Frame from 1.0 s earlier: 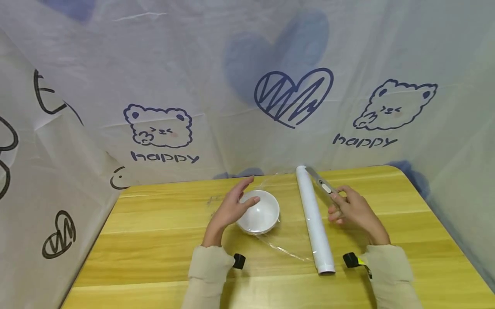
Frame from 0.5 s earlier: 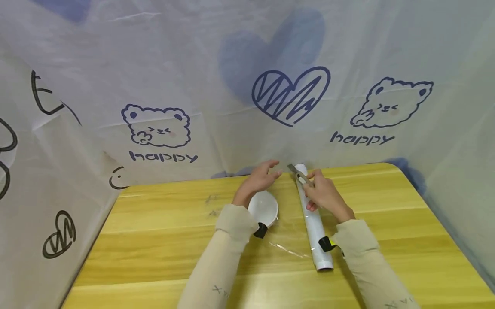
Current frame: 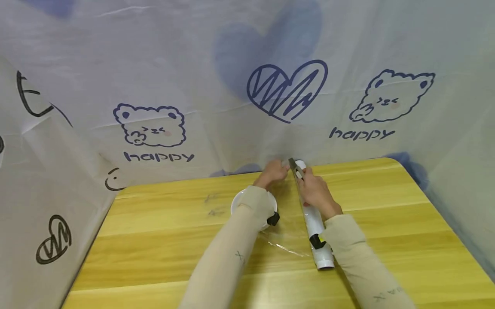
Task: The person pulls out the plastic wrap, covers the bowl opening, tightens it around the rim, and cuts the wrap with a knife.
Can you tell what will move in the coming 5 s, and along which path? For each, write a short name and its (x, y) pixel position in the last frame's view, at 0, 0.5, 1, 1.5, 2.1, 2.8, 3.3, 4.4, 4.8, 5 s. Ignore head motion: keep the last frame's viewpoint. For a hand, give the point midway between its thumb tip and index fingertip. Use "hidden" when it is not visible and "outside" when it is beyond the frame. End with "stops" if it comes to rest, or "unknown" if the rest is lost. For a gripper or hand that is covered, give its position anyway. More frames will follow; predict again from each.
gray and white utility knife: (298, 173) (297, 172) (296, 173) (297, 177) (301, 184) (302, 189) (303, 196) (307, 217) (309, 223) (310, 228)
right hand: (296, 174) (296, 176) (295, 177) (297, 178) (301, 187) (303, 194) (304, 199) (309, 220) (311, 227) (313, 233)

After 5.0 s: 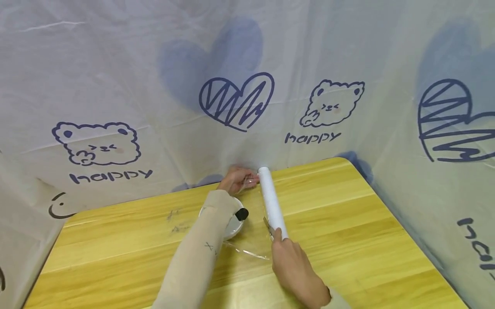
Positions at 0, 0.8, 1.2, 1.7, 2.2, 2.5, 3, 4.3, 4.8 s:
gray and white utility knife: (271, 231) (275, 251) (278, 262) (282, 275) (316, 255) (324, 218) (316, 194) (327, 209) (327, 209)
white bowl: (232, 225) (232, 225) (232, 225) (232, 225) (232, 225) (232, 225) (232, 225) (217, 222) (217, 221)
left hand: (253, 173) (252, 173) (252, 172) (251, 172) (249, 166) (230, 173) (208, 206) (210, 218) (210, 218)
right hand: (274, 235) (278, 258) (282, 268) (285, 285) (313, 258) (314, 222) (310, 199) (318, 197) (316, 199)

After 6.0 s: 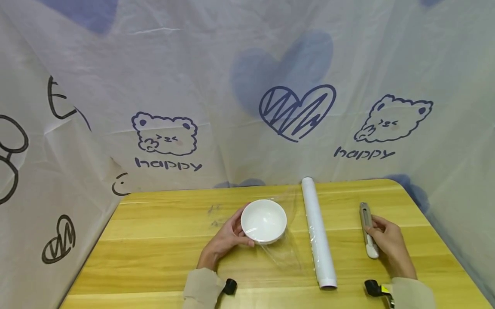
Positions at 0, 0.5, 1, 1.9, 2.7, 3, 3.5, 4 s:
right hand: (359, 216) (368, 211) (306, 224) (276, 246) (282, 249) (279, 249) (267, 244) (268, 245)

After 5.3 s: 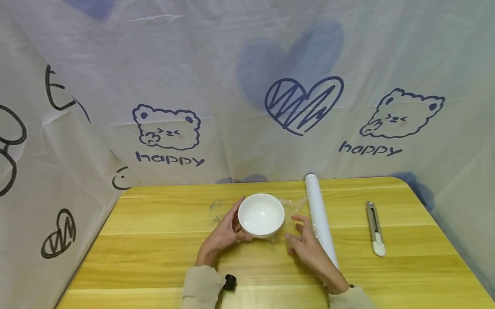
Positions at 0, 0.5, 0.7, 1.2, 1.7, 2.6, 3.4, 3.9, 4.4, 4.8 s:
right hand: (286, 221) (290, 220) (288, 222) (282, 224) (264, 238) (289, 222) (277, 231) (273, 232) (270, 233) (281, 228)

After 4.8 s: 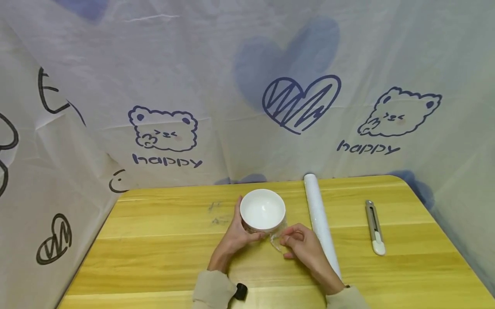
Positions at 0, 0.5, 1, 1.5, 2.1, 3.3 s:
white bowl: (262, 210) (265, 212) (266, 214) (269, 216) (275, 216) hidden
left hand: (250, 211) (255, 213) (256, 213) (255, 217) (260, 217) unknown

